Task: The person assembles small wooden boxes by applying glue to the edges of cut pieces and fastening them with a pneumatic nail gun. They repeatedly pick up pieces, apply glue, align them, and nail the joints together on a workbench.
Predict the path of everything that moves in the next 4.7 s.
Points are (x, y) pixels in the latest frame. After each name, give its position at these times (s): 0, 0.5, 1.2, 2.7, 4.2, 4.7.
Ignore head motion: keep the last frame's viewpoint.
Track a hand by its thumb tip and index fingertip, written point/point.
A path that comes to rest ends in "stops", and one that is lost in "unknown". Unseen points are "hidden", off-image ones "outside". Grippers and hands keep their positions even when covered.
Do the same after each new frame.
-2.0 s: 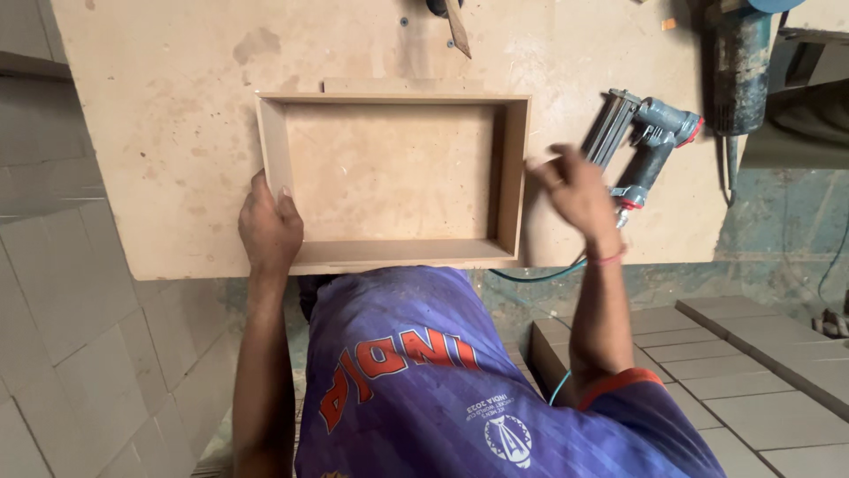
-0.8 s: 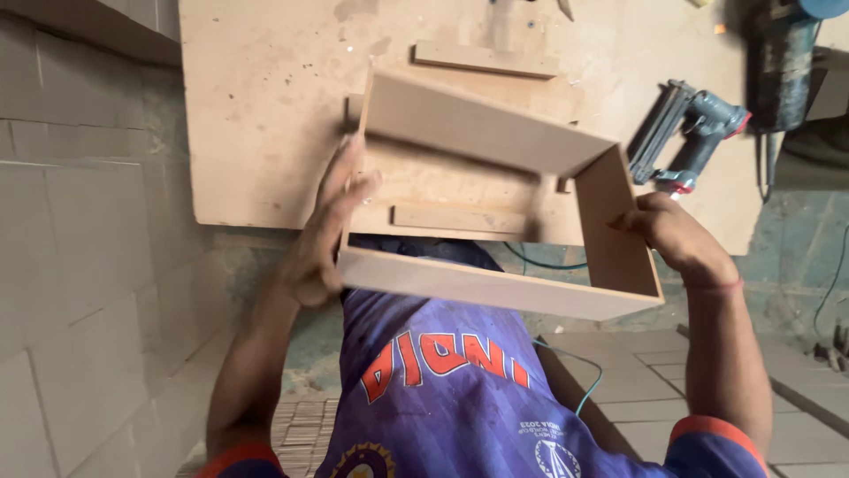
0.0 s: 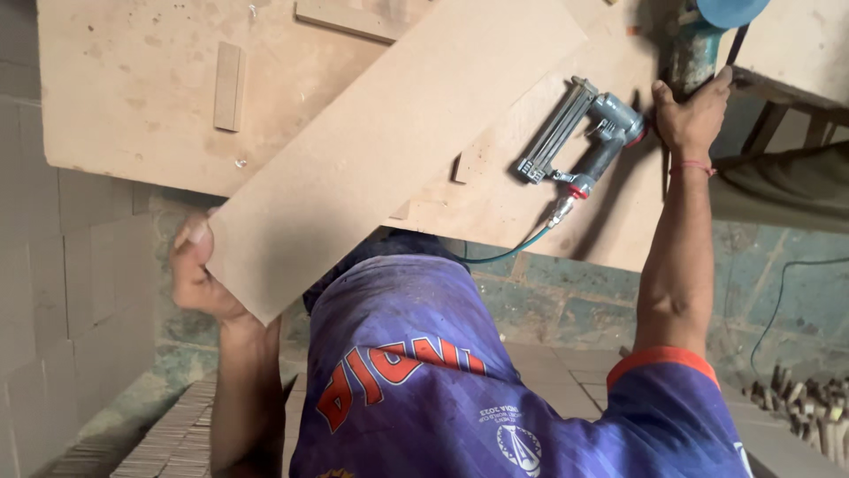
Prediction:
open rectangular wooden box frame: (391, 153) (401, 167) (354, 154) (357, 125) (370, 124) (335, 170)
angle grinder with blue disc: (700, 46) (676, 117) (578, 377) hidden (363, 243) (599, 353)
left hand: (208, 232)/(231, 244) (205, 228)/(225, 250) (149, 140)/(151, 167) (147, 79)/(159, 110) (161, 82)/(182, 112) (163, 169)/(145, 119)
right hand: (660, 90)/(733, 66) (651, 138)/(657, 134) (572, 389)/(562, 320) (423, 177)/(455, 173) (348, 237)/(402, 191) (553, 315)/(630, 323)

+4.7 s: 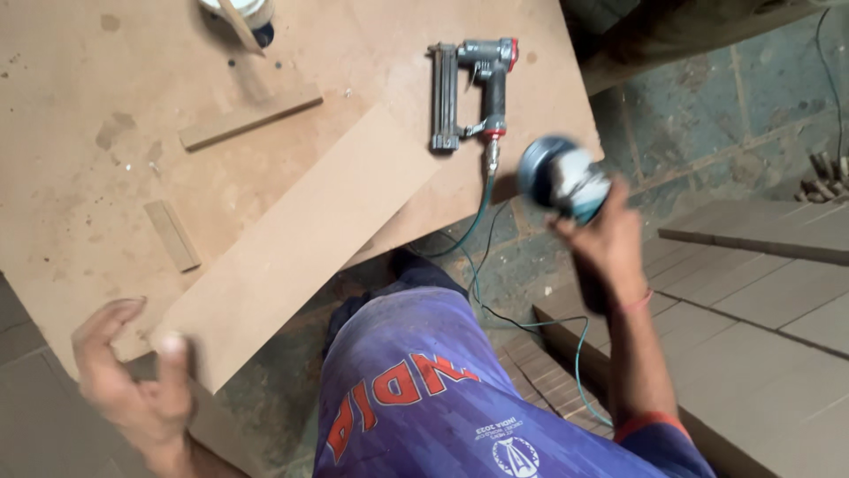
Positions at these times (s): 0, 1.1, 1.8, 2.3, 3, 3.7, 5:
open rectangular wooden box frame: (302, 246) (346, 198) (131, 298) outside outside outside outside
angle grinder with blue disc: (578, 206) outside outside stops
left hand: (189, 336)/(153, 314) (351, 345)/(274, 331) (97, 443)/(1, 471) outside (12, 374)/outside (18, 359)/(10, 382) unknown
right hand: (550, 218)/(607, 174) outside (353, 277)/(342, 257) (174, 247)/(170, 206) (206, 237)/(199, 196) (196, 241)/(188, 201) outside

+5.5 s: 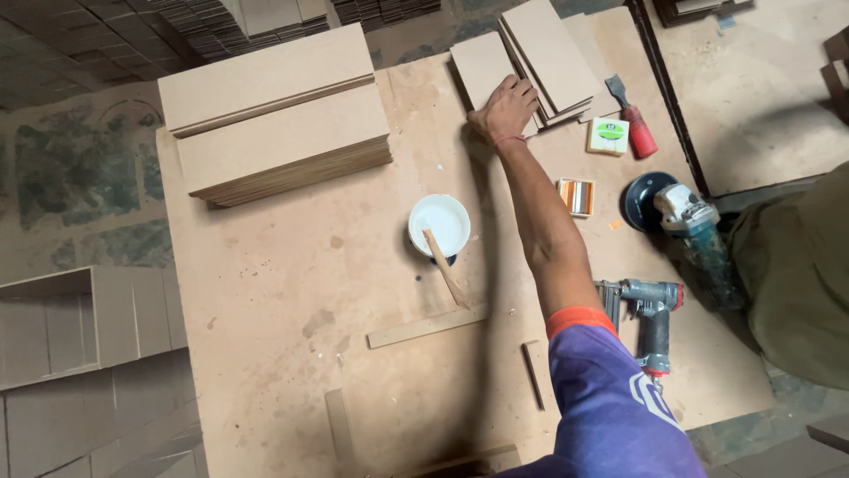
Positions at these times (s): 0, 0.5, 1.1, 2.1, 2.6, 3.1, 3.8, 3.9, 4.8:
pair of small wooden panels: (488, 80) (493, 116) outside outside outside outside outside outside outside
wooden glue spreader stick: (444, 267) (444, 267) (444, 267) (444, 267) (444, 267) (444, 267) (460, 259) (463, 259) outside
right hand: (479, 116)/(513, 85) (467, 165)/(516, 126) outside outside outside (347, 437)/(340, 375) (442, 260)/(444, 260) (446, 264)/(446, 262) outside

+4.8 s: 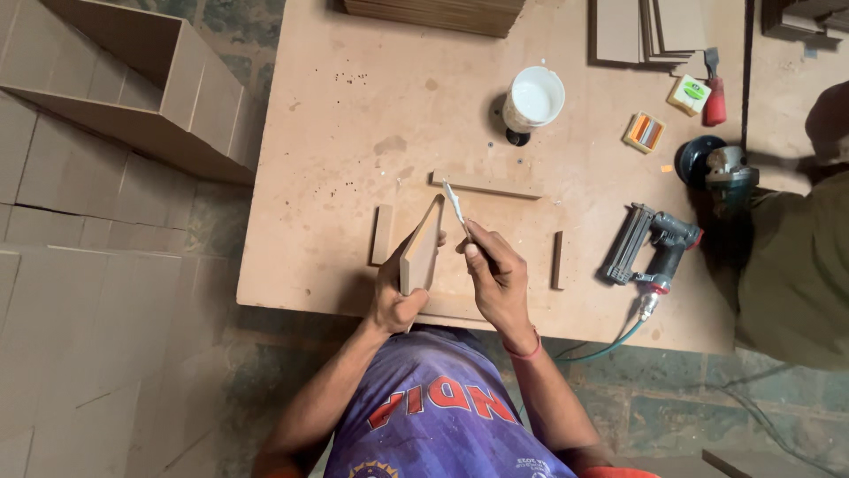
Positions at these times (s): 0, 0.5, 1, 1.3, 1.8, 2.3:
pair of small wooden panels: (421, 255) (410, 263) (390, 260) (362, 258) (360, 259) (359, 217)
wooden glue spreader stick: (463, 222) (435, 266) (472, 250) (449, 280) (487, 207) (468, 291)
left hand: (415, 292)/(432, 237) (402, 302)/(422, 245) (381, 286)/(398, 227) (363, 286)/(393, 222) (359, 285)/(399, 222) (357, 259)/(357, 188)
right hand: (465, 249)/(464, 222) (455, 291)/(447, 268) (480, 262)/(468, 240) (484, 300)/(456, 274) (509, 230)/(485, 206) (485, 306)/(466, 281)

